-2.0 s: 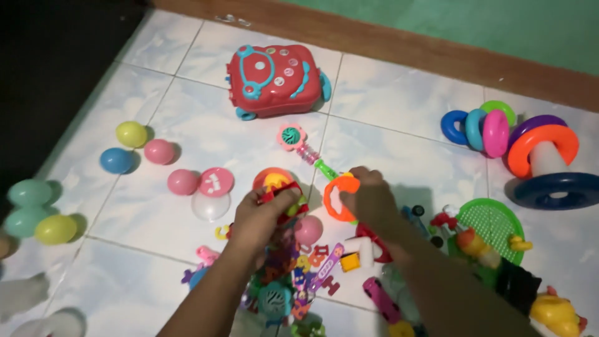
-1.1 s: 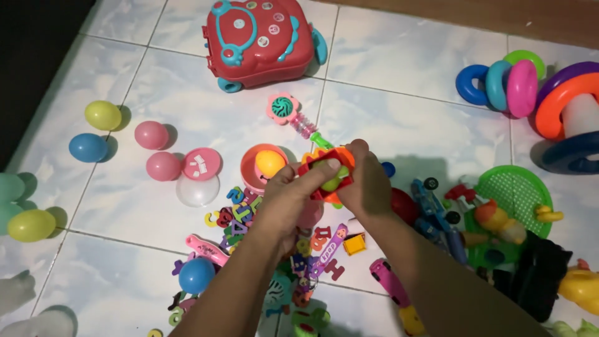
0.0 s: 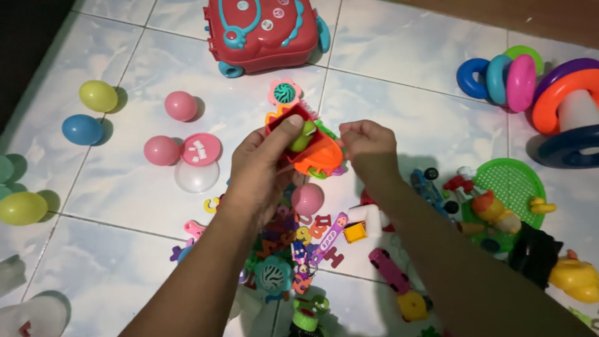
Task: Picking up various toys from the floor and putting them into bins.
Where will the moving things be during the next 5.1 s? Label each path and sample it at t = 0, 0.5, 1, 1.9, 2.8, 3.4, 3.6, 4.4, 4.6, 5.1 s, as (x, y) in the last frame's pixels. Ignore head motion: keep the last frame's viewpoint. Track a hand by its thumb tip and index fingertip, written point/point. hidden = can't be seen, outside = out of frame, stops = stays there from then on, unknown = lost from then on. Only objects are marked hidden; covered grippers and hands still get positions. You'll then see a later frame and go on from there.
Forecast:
red, orange and green plastic toy bunch: (304, 142) (300, 148) (312, 154) (312, 155) (306, 154) (352, 29) hidden hidden hidden hidden
red toy with red-and-white striped tip: hidden hidden hidden (348, 184) (355, 183) (459, 107) hidden hidden hidden hidden
dark red round plate: (371, 199) (371, 199) (384, 193) (368, 172) (394, 149) (394, 149) (394, 149) (394, 149) (394, 149) hidden
left hand: (293, 118)/(298, 128) (297, 128)/(294, 130) (314, 137)/(311, 139) (317, 139)/(309, 143) (309, 138)/(303, 138) outside/(319, 20) unknown
right hand: (347, 132)/(341, 130) (402, 136)/(399, 134) (395, 174)/(392, 168) (369, 164)/(359, 147) (359, 188)/(354, 182) (487, 71)/(483, 70) unknown

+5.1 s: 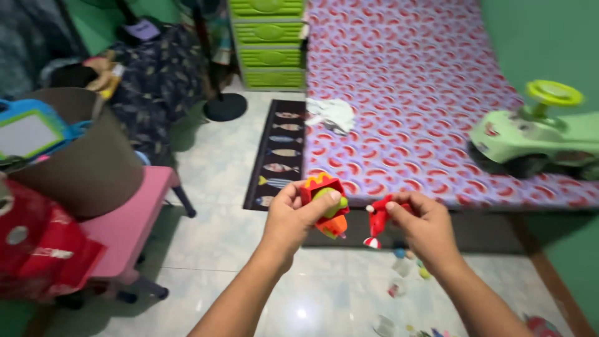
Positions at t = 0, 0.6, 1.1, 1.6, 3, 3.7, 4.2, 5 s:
red, orange and green plastic toy bunch: (327, 203) (233, 184) (219, 161) (201, 171) (178, 230) (165, 237) (195, 222) hidden
red toy with red-and-white striped tip: (378, 218) (284, 185) (254, 155) (236, 164) (203, 223) (202, 226) hidden hidden
left hand: (332, 194)/(322, 184) (240, 175)/(234, 170) (220, 154)/(208, 153) (201, 165)/(190, 162) (197, 227)/(172, 235) (199, 229)/(176, 228) (221, 175)/(207, 176) (357, 154)/(355, 151)
right hand: (391, 208)/(387, 203) (293, 170)/(288, 168) (258, 141)/(254, 141) (238, 151)/(235, 153) (202, 218)/(203, 216) (204, 220)/(202, 217) (235, 169)/(236, 172) (373, 177)/(371, 180)

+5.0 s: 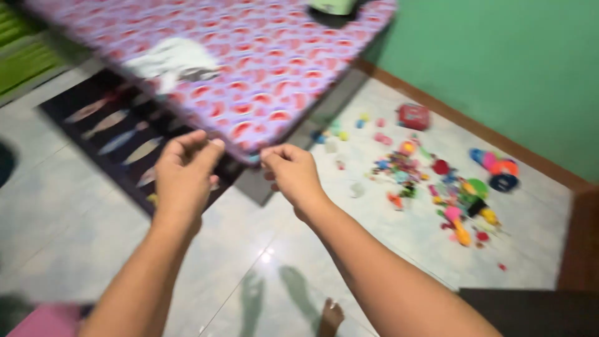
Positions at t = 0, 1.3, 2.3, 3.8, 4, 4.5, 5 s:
orange toy vehicle with white wheels: (395, 200) (395, 200) (395, 200) (402, 206) (413, 190) (481, 130) (574, 44)
black toy truck with green wheels: (408, 190) (408, 190) (408, 190) (416, 195) (434, 183) (512, 131) outside
left hand: (218, 142)/(206, 136) (483, 153)/(470, 151) (423, 181)/(416, 181) (407, 201)/(400, 193) (418, 186)/(412, 177) (489, 129)/(484, 118) (581, 49)/(574, 27)
right hand: (265, 154)/(264, 159) (518, 194)/(508, 196) (436, 186)/(433, 190) (412, 195)/(418, 197) (431, 183)/(436, 184) (505, 128)/(510, 134) outside

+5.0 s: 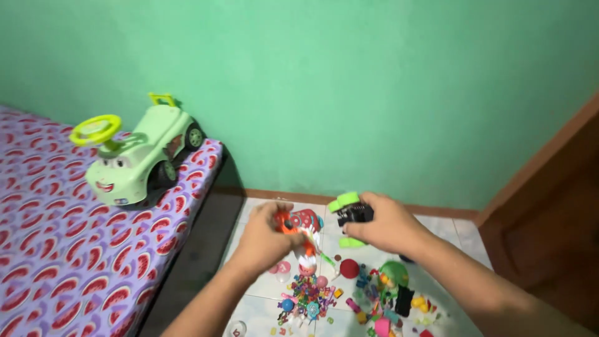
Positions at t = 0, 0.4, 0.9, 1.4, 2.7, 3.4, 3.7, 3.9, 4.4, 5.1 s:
orange toy vehicle with white wheels: (297, 234) (263, 266) outside outside hidden hidden hidden hidden hidden hidden
black toy truck with green wheels: (353, 217) (320, 221) (271, 257) outside hidden hidden hidden hidden hidden hidden
left hand: (303, 242)/(289, 211) (274, 260)/(251, 226) outside/(185, 289) outside unknown
right hand: (347, 232)/(359, 217) (317, 235)/(325, 206) (274, 270)/(270, 242) outside unknown

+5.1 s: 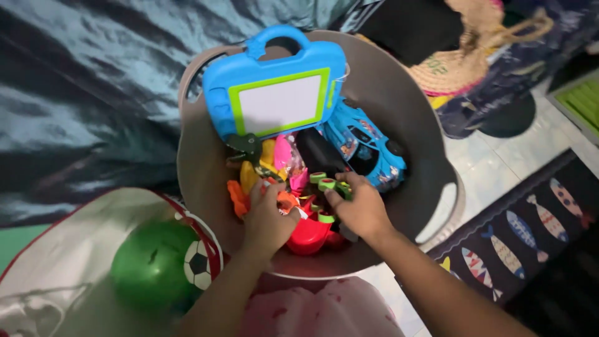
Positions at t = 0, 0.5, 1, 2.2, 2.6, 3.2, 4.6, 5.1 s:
left hand: (295, 211)/(283, 185) (347, 161)/(339, 138) (498, 251)/(517, 232) outside outside outside outside outside
right hand: (328, 193)/(340, 177) (405, 160)/(405, 154) (556, 328)/(548, 323) outside outside outside outside outside

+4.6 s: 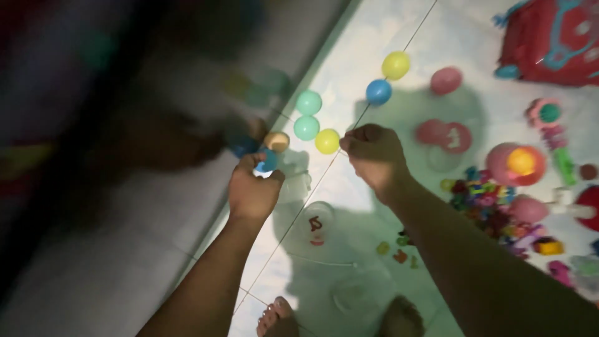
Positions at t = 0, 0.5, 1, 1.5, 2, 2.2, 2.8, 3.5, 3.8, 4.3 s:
blue plastic ball: (267, 161) (271, 167) (291, 174) (299, 191) hidden hidden hidden hidden hidden hidden
yellow plastic ball: (327, 141) (326, 147) (341, 159) (437, 136) hidden hidden hidden hidden hidden hidden
left hand: (278, 174)/(264, 161) (278, 175)/(267, 155) (306, 183)/(285, 152) unknown
right hand: (344, 143)/(343, 146) (319, 154)/(334, 136) (333, 165)/(348, 145) unknown

